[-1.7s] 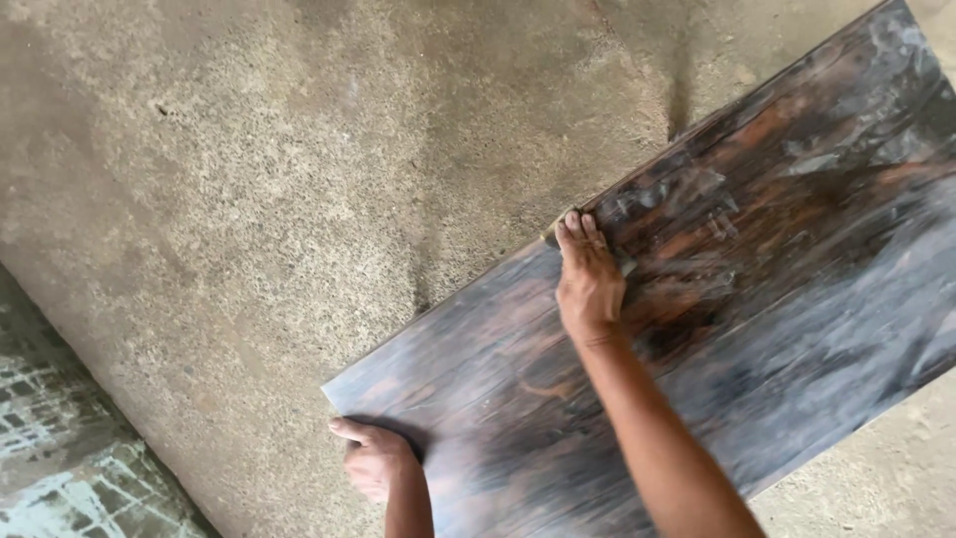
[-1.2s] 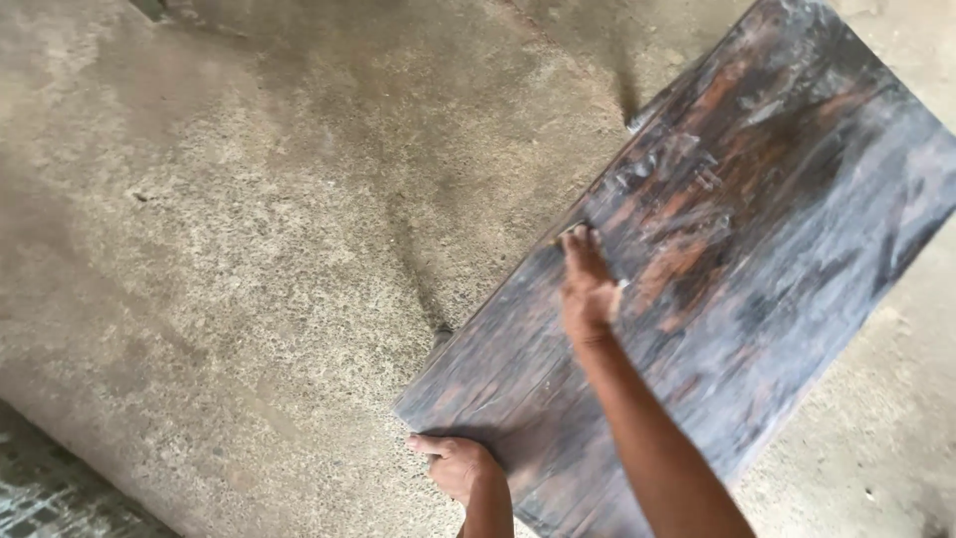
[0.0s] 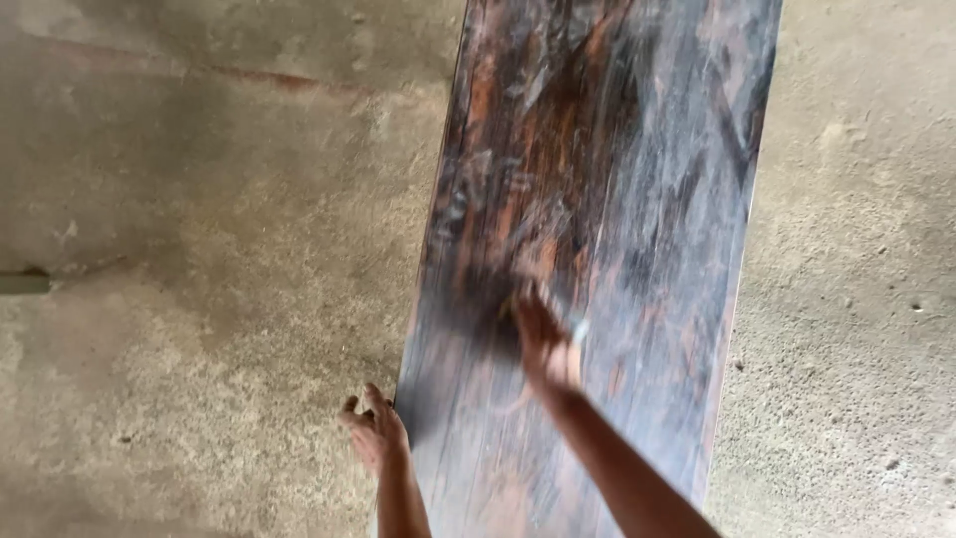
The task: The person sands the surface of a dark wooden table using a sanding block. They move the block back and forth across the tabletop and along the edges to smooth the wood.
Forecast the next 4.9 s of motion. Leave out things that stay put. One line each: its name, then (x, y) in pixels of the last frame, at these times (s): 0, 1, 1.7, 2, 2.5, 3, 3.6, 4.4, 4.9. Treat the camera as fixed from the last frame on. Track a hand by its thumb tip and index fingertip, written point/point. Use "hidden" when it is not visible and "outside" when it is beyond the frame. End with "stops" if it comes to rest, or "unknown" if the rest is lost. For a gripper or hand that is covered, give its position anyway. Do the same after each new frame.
sanding block: (544, 320) (566, 335) (588, 316) (576, 466) (566, 481) (580, 394) (571, 385) (617, 497) (641, 389)
left hand: (363, 390)/(347, 407) (367, 382)/(395, 407) (368, 386)/(396, 410) stops
right hand: (536, 321)/(519, 296) (563, 346)/(552, 315) (579, 335)/(574, 301) (574, 460)/(565, 427) (567, 474)/(555, 441) (572, 403)/(565, 366) (556, 395)/(556, 364) (612, 488)/(607, 453) (626, 396)/(630, 356)

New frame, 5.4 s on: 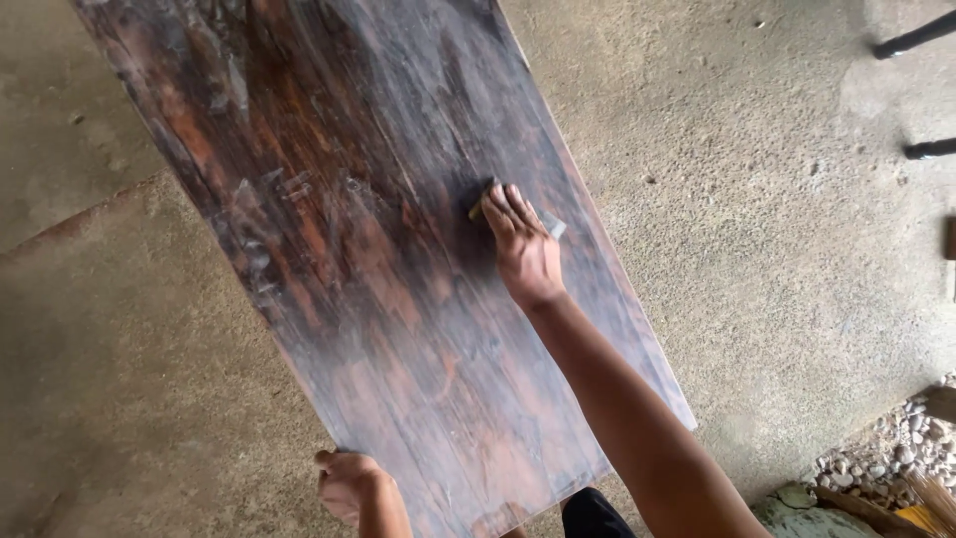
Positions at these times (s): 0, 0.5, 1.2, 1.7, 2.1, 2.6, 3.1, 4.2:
sanding block: (515, 215) (584, 248) (584, 215) (586, 294) (560, 391) (465, 305) (399, 274) (321, 346)
left hand: (312, 461)/(356, 469) (315, 463)/(353, 468) (314, 458)/(358, 466) (315, 459)/(357, 464) (314, 460)/(355, 464) (321, 458)/(357, 459) (318, 458)/(360, 452) (356, 437)/(381, 431)
right hand: (520, 248)/(497, 209) (577, 262)/(563, 229) (581, 239)/(564, 207) (595, 303)/(567, 276) (557, 389)/(536, 367) (466, 330)/(435, 306) (405, 295)/(370, 275) (309, 349)/(290, 330)

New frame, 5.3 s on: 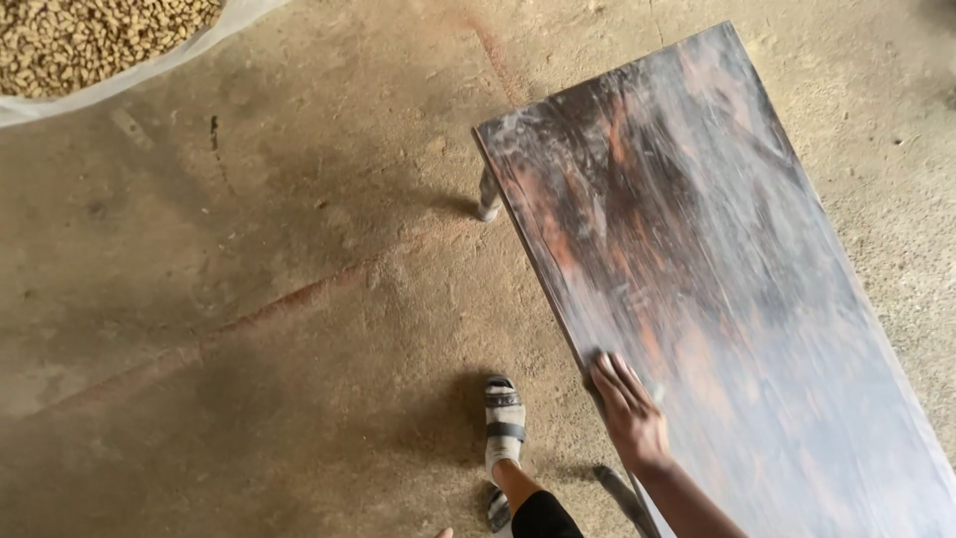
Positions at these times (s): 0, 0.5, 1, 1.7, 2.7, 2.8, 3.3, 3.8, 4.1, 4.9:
sanding block: (621, 387) (517, 166) (511, 141) (543, 245) (590, 293) (571, 248) (639, 386) (609, 337) (583, 243) (571, 148)
right hand: (595, 390)/(593, 368) (502, 164)/(484, 144) (501, 151)/(483, 121) (526, 244)/(524, 216) (561, 290)/(572, 268) (553, 246)/(553, 225) (630, 386)/(636, 362) (595, 341)/(598, 319) (570, 242)/(570, 221) (554, 153)/(554, 138)

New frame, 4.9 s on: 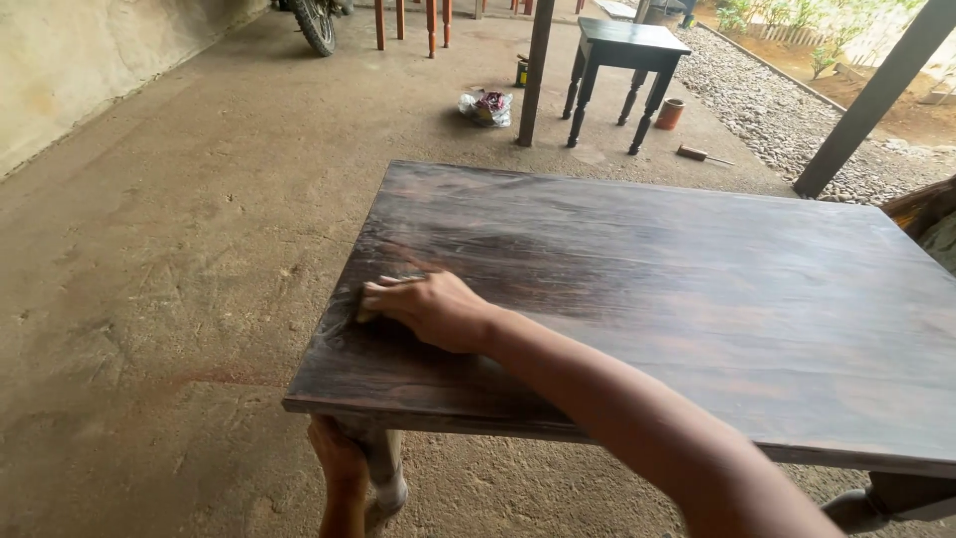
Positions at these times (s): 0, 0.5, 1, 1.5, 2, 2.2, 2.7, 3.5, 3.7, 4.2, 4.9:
sanding block: (396, 297) (472, 308) (443, 312) (410, 278) (374, 270) (373, 259) (373, 257) (404, 275) (368, 259) (360, 279) (393, 324)
left hand: (320, 409)/(341, 400) (332, 416)/(353, 408) (339, 418)/(355, 410) (339, 416)/(353, 406) (343, 429)/(340, 416) (345, 429)/(346, 425) (326, 428)/(346, 415) (337, 432)/(352, 429) (345, 432)/(341, 416) (348, 428)/(328, 410) (347, 418)/(345, 403)
right hand: (387, 316)/(370, 311) (472, 325)/(448, 317) (437, 328)/(415, 319) (406, 292)/(383, 283) (364, 277)/(349, 278) (358, 270)/(344, 267) (359, 264)/(345, 262) (393, 284)/(372, 285) (361, 269)/(346, 267) (353, 292)/(341, 291) (386, 341)/(366, 341)

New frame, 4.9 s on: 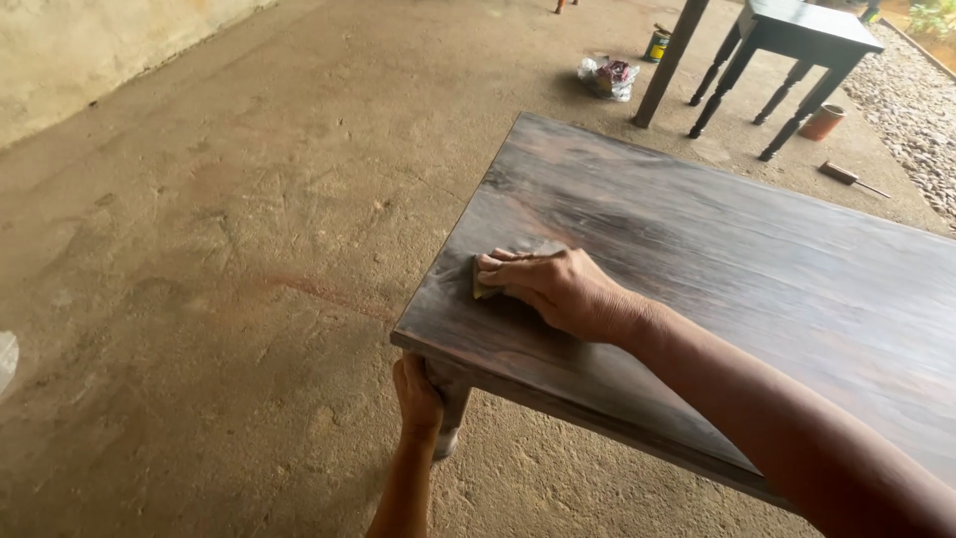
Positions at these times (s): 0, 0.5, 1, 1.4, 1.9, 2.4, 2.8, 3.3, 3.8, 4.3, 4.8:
sanding block: (509, 276) (496, 282) (473, 284) (482, 298) (634, 321) (604, 300) (500, 174) (503, 175) (502, 177) (507, 184) (497, 192)
left hand: (420, 356)/(420, 341) (412, 356)/(411, 345) (409, 347)/(441, 362) (410, 350)/(438, 351) (409, 351)/(439, 355) (414, 355)/(445, 364) (424, 366)/(444, 370) (424, 370)/(438, 367) (424, 368)/(442, 370) (432, 362)/(450, 370) (421, 349)/(451, 362)
right hand: (500, 292)/(478, 286) (479, 301)/(458, 294) (463, 302)/(447, 301) (470, 312)/(451, 309) (636, 342)/(611, 324) (605, 317)/(580, 302) (491, 181)/(477, 174) (493, 183)/(478, 176) (499, 184)/(480, 180) (504, 195)/(484, 187) (485, 196)/(471, 191)

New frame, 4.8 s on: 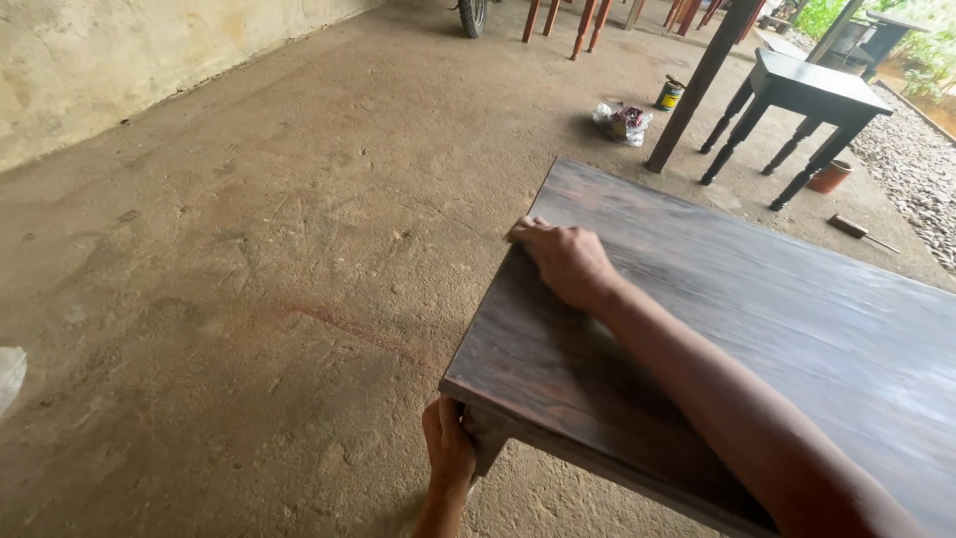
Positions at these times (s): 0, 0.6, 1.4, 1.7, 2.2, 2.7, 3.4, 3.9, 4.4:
sanding block: (538, 238) (806, 420) (869, 409) (798, 355) (892, 406) (655, 278) (608, 260) (613, 265) (719, 319)
left hand: (442, 392)/(470, 407) (426, 388)/(444, 398) (399, 369)/(411, 354) (414, 377)/(423, 360) (417, 377)/(432, 366) (406, 383)/(429, 372) (417, 397)/(421, 380) (428, 396)/(419, 376) (411, 391)/(422, 379)
right hand: (526, 241)/(510, 234) (806, 442)/(767, 401) (851, 406)/(831, 377) (785, 359)/(767, 329) (890, 414)/(846, 385) (645, 280)/(628, 265) (603, 268)/(586, 254) (603, 273)/(584, 259) (713, 332)/(687, 313)

